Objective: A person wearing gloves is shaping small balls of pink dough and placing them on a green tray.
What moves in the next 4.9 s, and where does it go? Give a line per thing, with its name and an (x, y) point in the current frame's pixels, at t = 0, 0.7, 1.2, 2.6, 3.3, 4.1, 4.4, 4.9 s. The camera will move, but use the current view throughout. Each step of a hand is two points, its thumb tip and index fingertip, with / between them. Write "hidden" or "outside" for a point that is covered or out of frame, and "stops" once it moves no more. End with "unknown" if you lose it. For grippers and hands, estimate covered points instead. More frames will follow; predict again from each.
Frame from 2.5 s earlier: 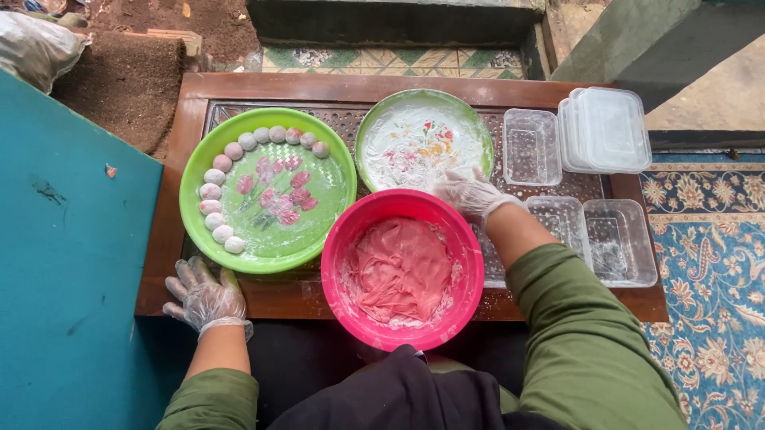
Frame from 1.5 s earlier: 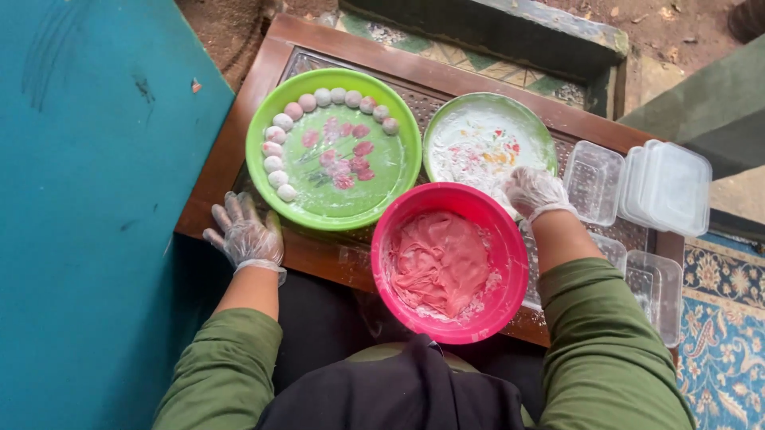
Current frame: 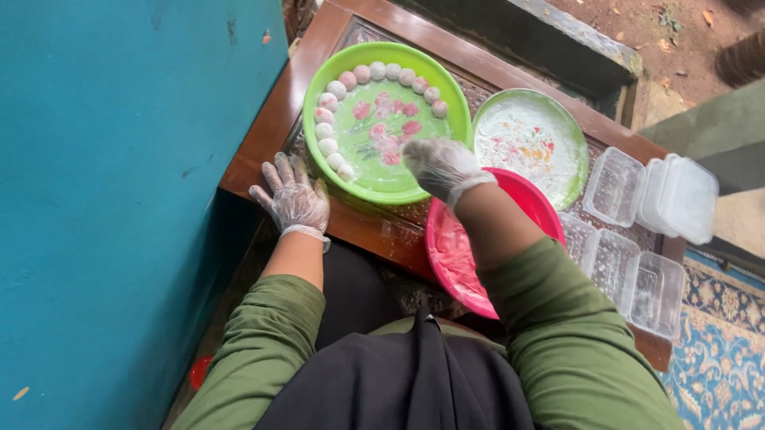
small piece of pink dough: hidden hidden hidden (498, 258) (537, 272) (587, 281) (564, 278) (552, 290)
left hand: (320, 184)/(296, 159) (445, 290)/(456, 271) (457, 281)/(441, 289) (496, 270)/(487, 259) (514, 265)/(512, 252) (557, 286)/(586, 266) (558, 288)/(551, 285) (555, 297)/(552, 287)
right hand: (408, 157)/(407, 156) (489, 261)/(481, 251) (434, 266)/(440, 262) (494, 269)/(489, 260) (625, 293)/(644, 262) (586, 290)/(596, 258) (576, 289)/(573, 269) (551, 290)/(549, 276)

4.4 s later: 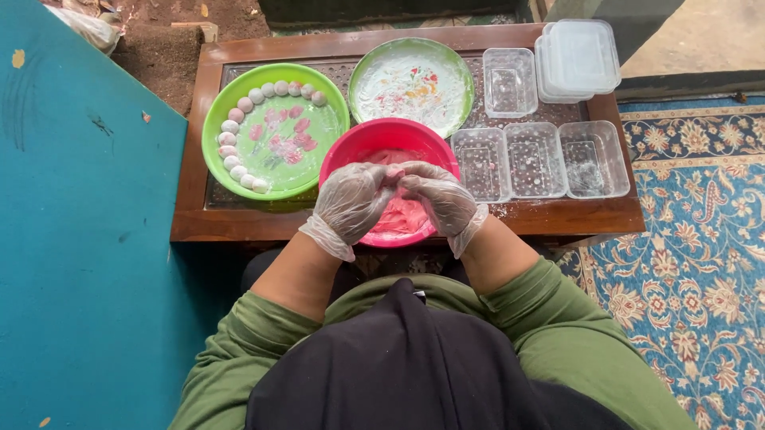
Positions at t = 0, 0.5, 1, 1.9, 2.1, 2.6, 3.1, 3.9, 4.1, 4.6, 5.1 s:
small piece of pink dough: (393, 174) (384, 188) (371, 191) (371, 195) (370, 193) (330, 187) (329, 191) (371, 188) (379, 183) (369, 184) (368, 186)
left hand: (395, 185)/(389, 185) (379, 192)/(387, 186) (377, 188)/(383, 190) (386, 195)/(388, 190) (376, 198)/(375, 192) (328, 179)/(331, 180) (326, 184)/(330, 183) (367, 180)/(368, 181) (368, 176)/(370, 177) (357, 169)/(383, 172) (369, 180)/(372, 178)
right hand: (401, 178)/(399, 163) (381, 188)/(380, 179) (390, 202)/(388, 164) (374, 210)/(363, 177) (377, 210)/(370, 169) (372, 207)/(376, 205) (374, 207)/(376, 206) (387, 180)/(384, 178) (397, 159)/(397, 153) (377, 192)/(366, 167) (375, 198)/(373, 144)

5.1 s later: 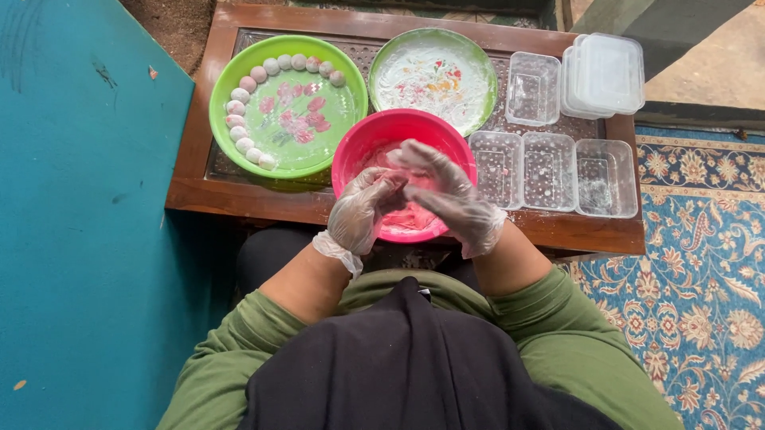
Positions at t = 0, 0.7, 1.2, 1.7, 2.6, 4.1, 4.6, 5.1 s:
small piece of pink dough: (392, 180) (338, 179) (339, 180) (352, 177) (382, 186) (386, 197) (382, 205) (383, 190)
left hand: (395, 174)/(397, 172) (336, 175)/(339, 172) (342, 175)/(343, 172) (349, 172)/(355, 169) (386, 183)/(382, 167) (392, 194)/(404, 177) (392, 205)/(391, 202) (363, 188)/(383, 186)
right hand: (401, 194)/(405, 137) (370, 207)/(371, 208) (401, 176)/(405, 174) (446, 119)/(441, 120) (384, 205)/(388, 185) (384, 202)/(379, 182) (382, 214)/(373, 193) (413, 184)/(408, 173)

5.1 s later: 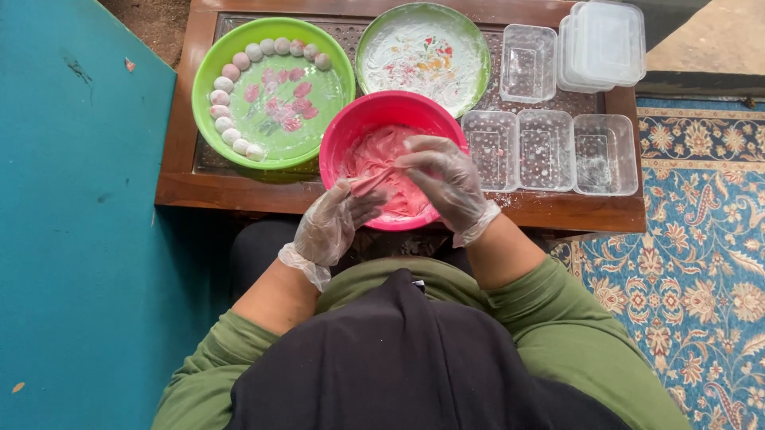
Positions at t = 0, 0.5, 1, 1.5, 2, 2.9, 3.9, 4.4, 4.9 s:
small piece of pink dough: (369, 182) (370, 193) (382, 191) (371, 194) (373, 198) (372, 193) (375, 199) (376, 204) (372, 199)
left hand: (348, 180)/(370, 177) (370, 190)/(374, 188) (363, 196)/(366, 192) (369, 191)/(371, 194) (381, 202)/(380, 203) (374, 194)/(378, 191) (374, 195)/(381, 190) (380, 202)/(380, 203) (354, 189)/(381, 186)
right hand: (399, 174)/(394, 163) (375, 200)/(371, 177) (415, 176)/(409, 170) (374, 207)/(370, 162) (388, 200)/(384, 204) (379, 212)/(374, 170) (374, 211)/(366, 171) (384, 209)/(380, 199) (383, 192)/(375, 168)

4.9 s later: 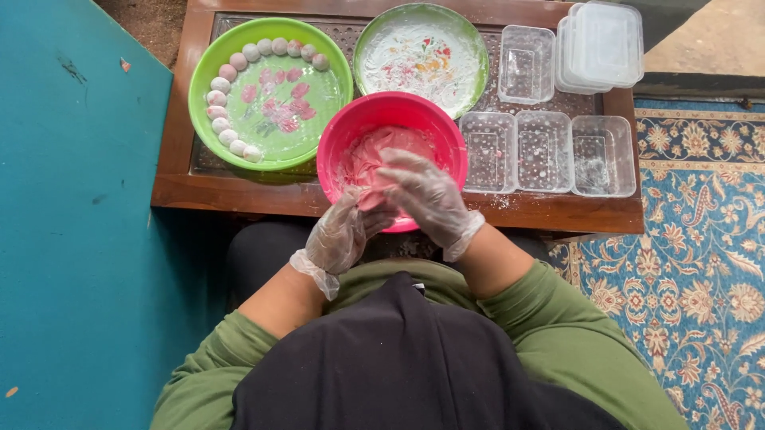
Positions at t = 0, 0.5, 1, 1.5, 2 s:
left hand: (352, 188)/(379, 186) (386, 200)/(392, 201) (354, 187)/(376, 188) (379, 189)/(395, 201) (333, 173)/(360, 161)
right hand: (381, 191)/(373, 168) (374, 212)/(372, 204) (396, 181)/(390, 161) (369, 218)/(358, 187) (361, 209)/(355, 190)

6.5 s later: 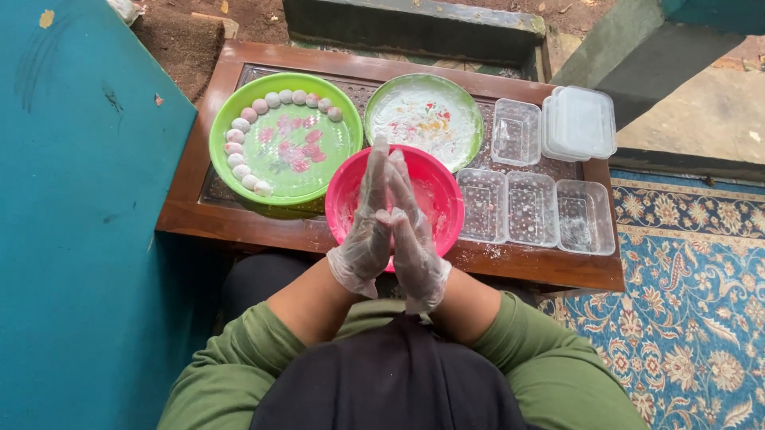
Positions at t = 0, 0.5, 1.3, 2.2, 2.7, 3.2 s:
small piece of pink dough: hidden (421, 212) hidden (436, 149) (453, 145) hidden
left hand: (416, 223)/(397, 157) (308, 187)/(278, 150) (233, 203)/(209, 191) stops
right hand: (402, 188)/(386, 159) (427, 190)/(406, 194) (464, 140)/(457, 131) (458, 151)/(452, 148) (468, 137)/(468, 152) (489, 172)/(463, 162)

